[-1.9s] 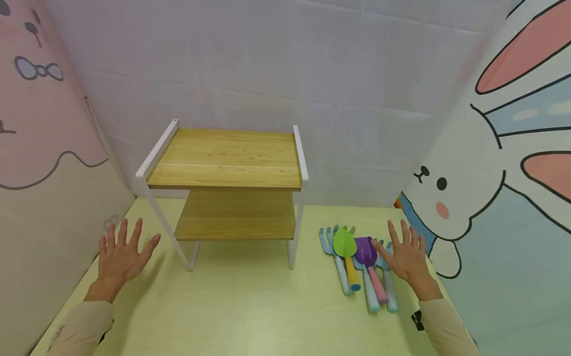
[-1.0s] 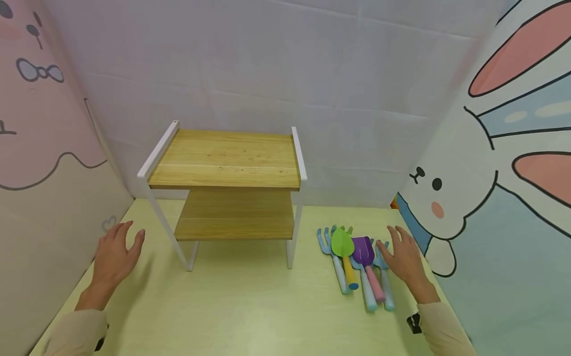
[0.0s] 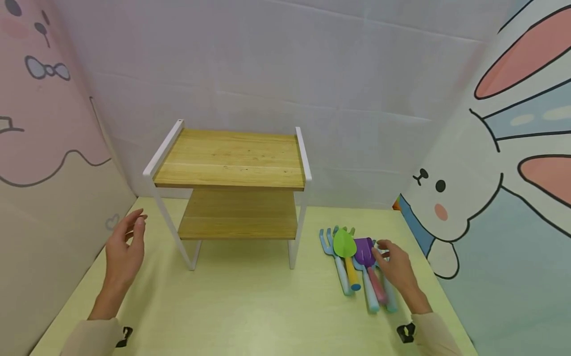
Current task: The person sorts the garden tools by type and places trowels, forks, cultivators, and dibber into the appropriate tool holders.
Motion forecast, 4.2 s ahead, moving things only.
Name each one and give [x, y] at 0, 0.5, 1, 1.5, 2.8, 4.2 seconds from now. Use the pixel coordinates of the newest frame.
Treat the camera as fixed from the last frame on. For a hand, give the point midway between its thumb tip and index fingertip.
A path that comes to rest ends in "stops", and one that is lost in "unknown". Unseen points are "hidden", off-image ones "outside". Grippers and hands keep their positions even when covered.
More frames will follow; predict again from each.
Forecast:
left hand: [140, 216] [148, 212] [159, 211] [164, 213] stops
right hand: [373, 247] [364, 254] [355, 261] [349, 265] [344, 267] [342, 263]

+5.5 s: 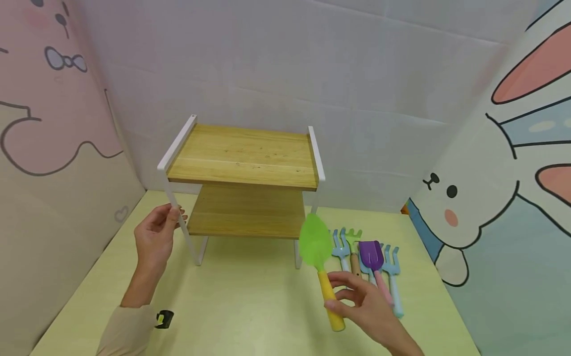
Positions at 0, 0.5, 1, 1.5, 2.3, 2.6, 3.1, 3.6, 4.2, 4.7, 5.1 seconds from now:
green trowel with yellow handle: [320, 269] [304, 262] [288, 249] [277, 233] [260, 217] [254, 213] [244, 210] [235, 209] [229, 206] stops
right hand: [324, 289] [307, 282] [289, 268] [276, 250] [257, 227] [251, 221] [239, 220] [231, 216] [225, 215] [224, 206] [226, 205]

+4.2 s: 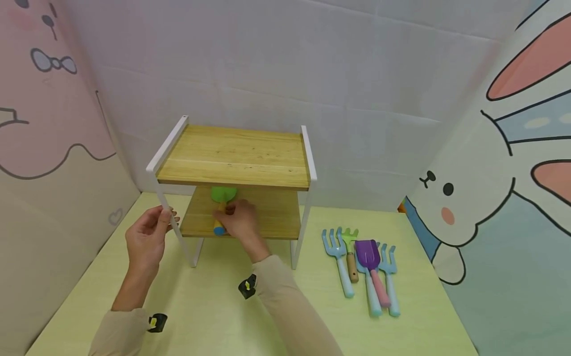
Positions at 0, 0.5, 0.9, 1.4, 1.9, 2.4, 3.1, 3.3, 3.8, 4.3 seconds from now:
right hand: [218, 216] [217, 207] [219, 206] [214, 209] [213, 208] [215, 210] [225, 223] [228, 228] [241, 241] [257, 255]

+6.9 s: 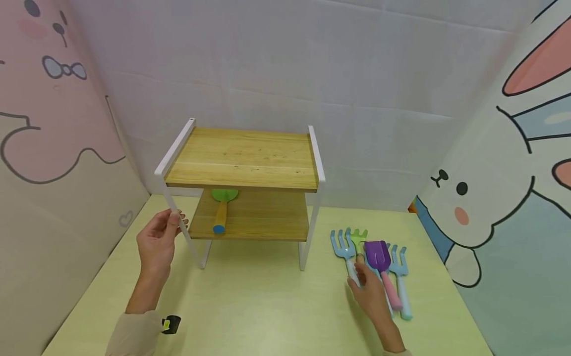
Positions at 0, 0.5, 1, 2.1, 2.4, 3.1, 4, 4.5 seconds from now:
right hand: [350, 272] [344, 276] [344, 278] [342, 278] [344, 277] [348, 272] [349, 272] [339, 276]

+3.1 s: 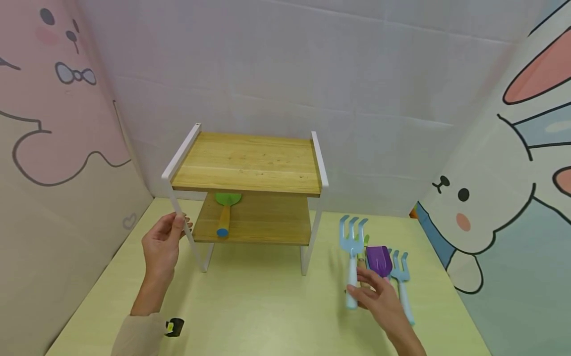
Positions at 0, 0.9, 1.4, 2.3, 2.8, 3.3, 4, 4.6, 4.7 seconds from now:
light blue garden fork: [353, 260] [357, 257] [344, 260] [310, 238] [295, 220] [284, 204] [274, 186] [263, 176] [261, 175]
right hand: [350, 277] [351, 277] [342, 281] [312, 266] [298, 248] [288, 228] [276, 203] [261, 191] [258, 189]

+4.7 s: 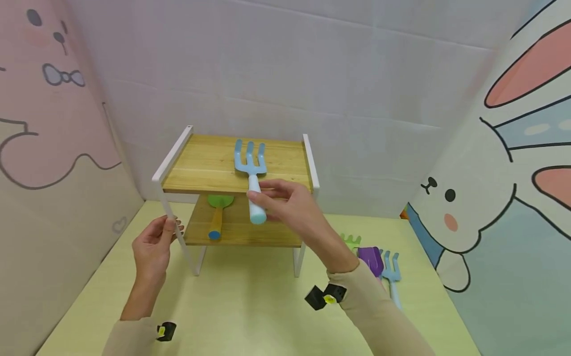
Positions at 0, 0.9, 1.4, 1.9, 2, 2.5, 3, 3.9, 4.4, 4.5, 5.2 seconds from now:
light blue garden fork: [252, 177] [238, 162] [227, 158] [219, 157] [218, 156] [216, 153] stops
right hand: [250, 191] [233, 173] [220, 169] [211, 169] [209, 169] [207, 165] [208, 164] [207, 165] [210, 170] [208, 172] [218, 190]

